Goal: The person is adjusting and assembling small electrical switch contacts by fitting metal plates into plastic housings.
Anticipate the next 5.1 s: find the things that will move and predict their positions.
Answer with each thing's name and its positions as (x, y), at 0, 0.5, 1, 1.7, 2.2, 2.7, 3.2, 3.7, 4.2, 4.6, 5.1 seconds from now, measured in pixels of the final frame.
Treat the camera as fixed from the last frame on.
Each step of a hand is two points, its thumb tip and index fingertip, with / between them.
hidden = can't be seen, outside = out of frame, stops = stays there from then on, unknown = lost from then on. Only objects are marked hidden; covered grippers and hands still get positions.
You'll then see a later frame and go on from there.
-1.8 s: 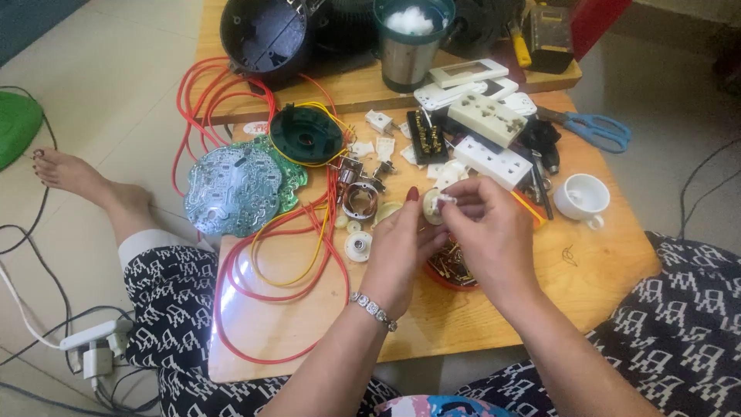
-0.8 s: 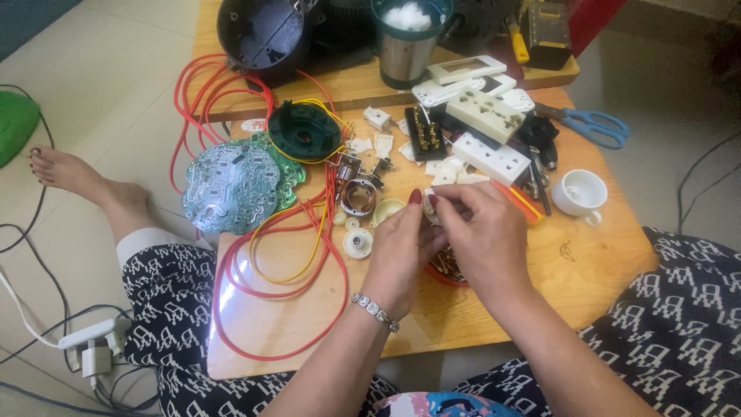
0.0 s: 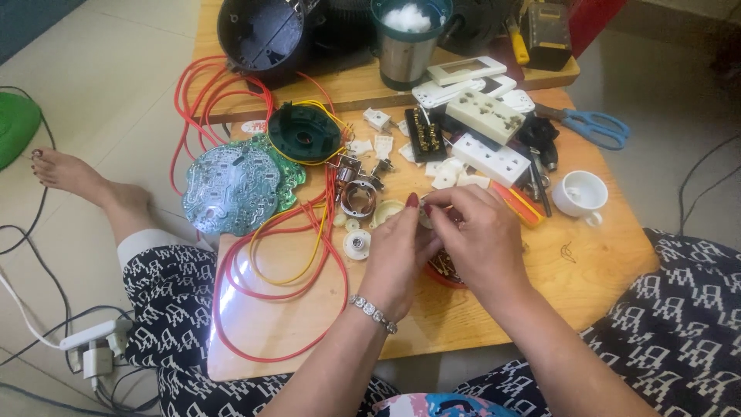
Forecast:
small white cotton wad: (439, 194) (445, 192) (441, 198) (436, 199) (435, 197) (436, 207) (424, 209) (422, 203) (422, 200) (429, 198) (434, 202)
left hand: (413, 200)/(437, 210) (412, 204)/(431, 206) (412, 204)/(427, 203) (421, 199)/(431, 196) (412, 194)/(422, 192) (400, 195)/(413, 200) (405, 203)/(410, 190) (410, 201)/(416, 183) (411, 204)/(423, 196) (427, 204)/(434, 202) (409, 206)/(411, 200)
right hand: (432, 210)/(424, 203) (457, 202)/(448, 189) (445, 207)/(441, 198) (441, 209)/(440, 202) (446, 209)/(438, 202) (450, 211)/(440, 204) (431, 220)/(430, 215) (429, 215)/(430, 208) (427, 214)/(425, 208) (435, 208)/(435, 206) (441, 212)/(440, 206)

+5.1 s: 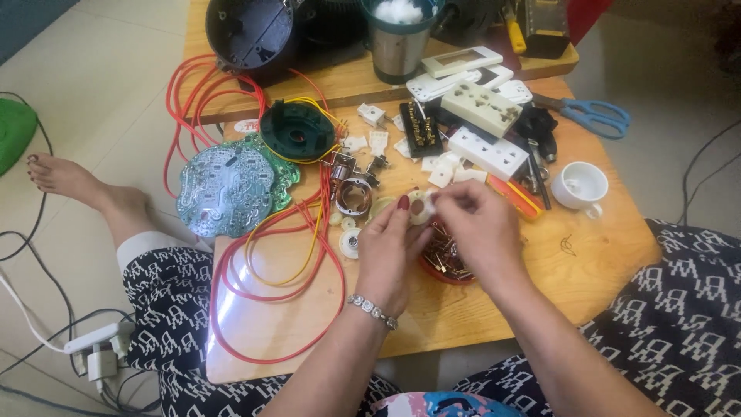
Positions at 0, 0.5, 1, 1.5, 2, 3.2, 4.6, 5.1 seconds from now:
small cream plastic ring: (419, 206) (429, 208) (423, 200) (425, 200) (423, 196) (407, 199) (415, 205) (344, 204)
small white cotton wad: (430, 198) (438, 198) (436, 208) (430, 208) (430, 198) (405, 199) hidden (438, 197)
left hand: (404, 204)/(407, 197) (418, 203)/(420, 197) (409, 187)/(410, 184) (411, 197)/(422, 176) (405, 177)/(429, 181) (387, 180)/(429, 176) (407, 194)/(429, 194) (333, 198)/(340, 184)
right hand: (436, 209)/(436, 203) (443, 200)/(442, 194) (444, 201)/(434, 189) (434, 202)/(428, 196) (443, 196)/(433, 188) (412, 205)/(406, 198) (429, 203)/(427, 196) (446, 205)/(445, 198)

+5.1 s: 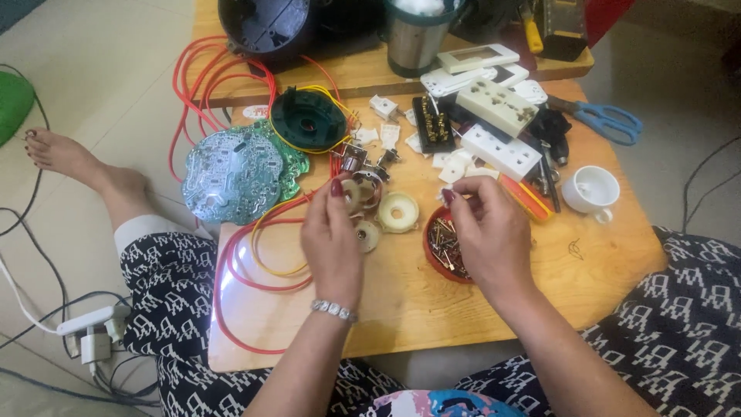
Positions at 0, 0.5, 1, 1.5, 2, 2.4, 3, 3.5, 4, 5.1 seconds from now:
small cream plastic ring: (348, 196) (349, 226) stops
round cream plastic housing: (397, 212) (397, 212) (399, 211) (424, 202) (444, 206) (437, 203) (424, 205) (432, 202) stops
small white cotton wad: (445, 192) (442, 199) (440, 199) (434, 202) (446, 190) hidden hidden hidden (431, 218) (424, 203)
left hand: (337, 189)/(344, 174) (362, 238)/(344, 197) (404, 233)/(402, 224) (418, 223)/(423, 225) (425, 195)/(442, 187) (429, 200)/(433, 194) (424, 196)/(424, 204) (434, 208)/(427, 189) (432, 195)/(430, 186) (401, 183)/(434, 204)
right hand: (453, 201)/(452, 194) (450, 210)/(445, 196) (448, 210)/(443, 198) (444, 209)/(438, 197) (451, 199)/(451, 187) (450, 197)/(439, 190) (439, 217)/(430, 210) (431, 215)/(423, 214) (437, 216)/(430, 213) (434, 221)/(428, 215)

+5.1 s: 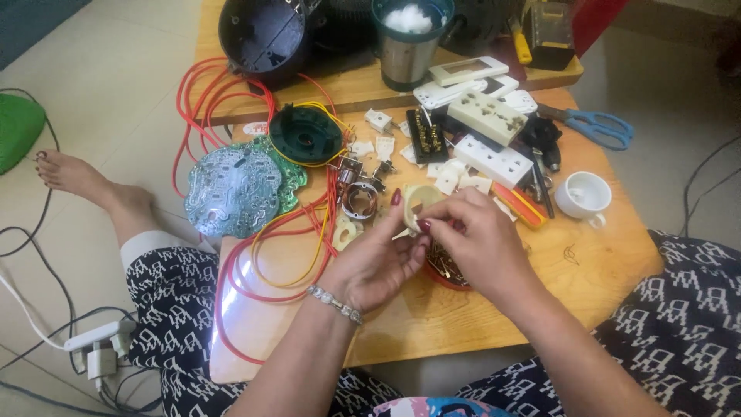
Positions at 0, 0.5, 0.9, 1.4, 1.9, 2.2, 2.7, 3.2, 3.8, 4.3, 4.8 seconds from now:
round cream plastic housing: (424, 208) (426, 206) (422, 209) (422, 207) (424, 218) (431, 212) (429, 210) (437, 223) (438, 214) (440, 213) (444, 210)
left hand: (395, 191)/(428, 211) (417, 203)/(436, 204) (422, 204)/(430, 187) (417, 199)/(429, 184) (392, 193)/(434, 215) (433, 207)/(435, 197) (406, 191)/(424, 186) (419, 201)/(441, 211) (420, 185)/(438, 183) (429, 191)/(444, 197) (437, 199)/(437, 182)
right hand: (428, 227)/(422, 221) (435, 207)/(429, 201) (425, 206)/(422, 194) (437, 198)/(436, 198) (423, 218)/(421, 211) (435, 203)/(437, 203) (436, 207)/(428, 196) (436, 218)/(433, 205) (441, 211)/(444, 203) (438, 208)/(439, 199) (450, 200)/(446, 191)

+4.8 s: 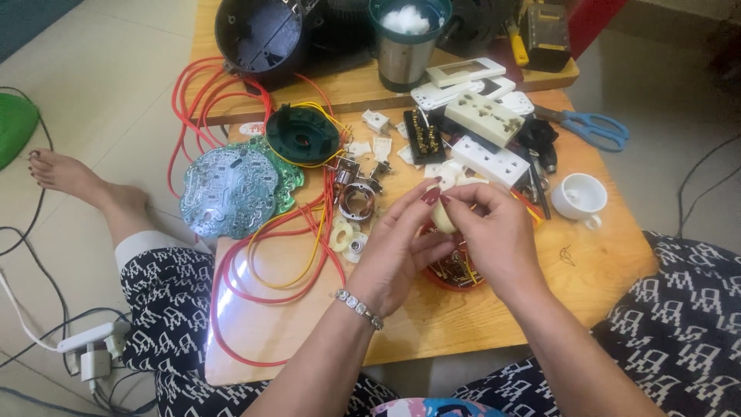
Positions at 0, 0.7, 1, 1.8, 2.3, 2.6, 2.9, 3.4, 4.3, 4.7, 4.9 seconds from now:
left hand: (436, 202)/(435, 184) (464, 225)/(445, 184) (437, 192)/(416, 177) (454, 212)/(440, 186) (438, 201)/(438, 198) (439, 198)/(439, 193) (434, 194)/(424, 194) (460, 228)/(438, 189) (460, 235)/(455, 190) (449, 205)/(440, 202) (457, 215)/(438, 197)
right hand: (448, 203)/(444, 193) (457, 203)/(450, 202) (446, 211)/(440, 205) (453, 211)/(447, 204) (445, 209)/(446, 203) (448, 213)/(443, 208) (444, 210)/(441, 201) (453, 209)/(450, 206) (459, 206)/(454, 208) (461, 203)/(457, 198) (448, 207)/(444, 204)

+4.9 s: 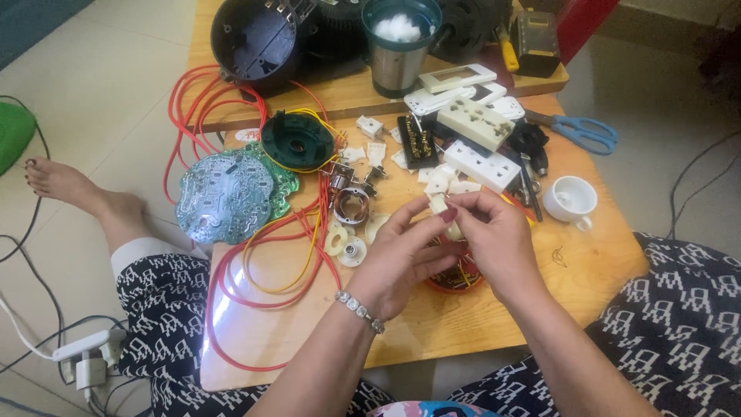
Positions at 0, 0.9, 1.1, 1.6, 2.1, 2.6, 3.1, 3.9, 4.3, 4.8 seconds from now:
round cream plastic housing: (446, 217) (445, 214) (441, 217) (432, 225) (426, 223) (425, 233) (431, 223) (436, 223) (436, 221) (426, 207)
left hand: (452, 216)/(434, 200) (459, 220)/(429, 201) (451, 240)/(440, 190) (433, 200)/(428, 211) (428, 200)/(424, 210) (433, 214)/(424, 217) (443, 223)/(431, 202) (450, 231)/(443, 195) (437, 219)/(427, 202) (432, 209)/(419, 184)
right hand: (444, 210)/(440, 206) (450, 211)/(447, 204) (444, 214)/(442, 211) (437, 222)/(437, 215) (438, 227)/(429, 219) (436, 235)/(430, 227) (433, 240)/(432, 244) (448, 227)/(447, 232) (443, 215)/(435, 210) (439, 223)/(431, 218)

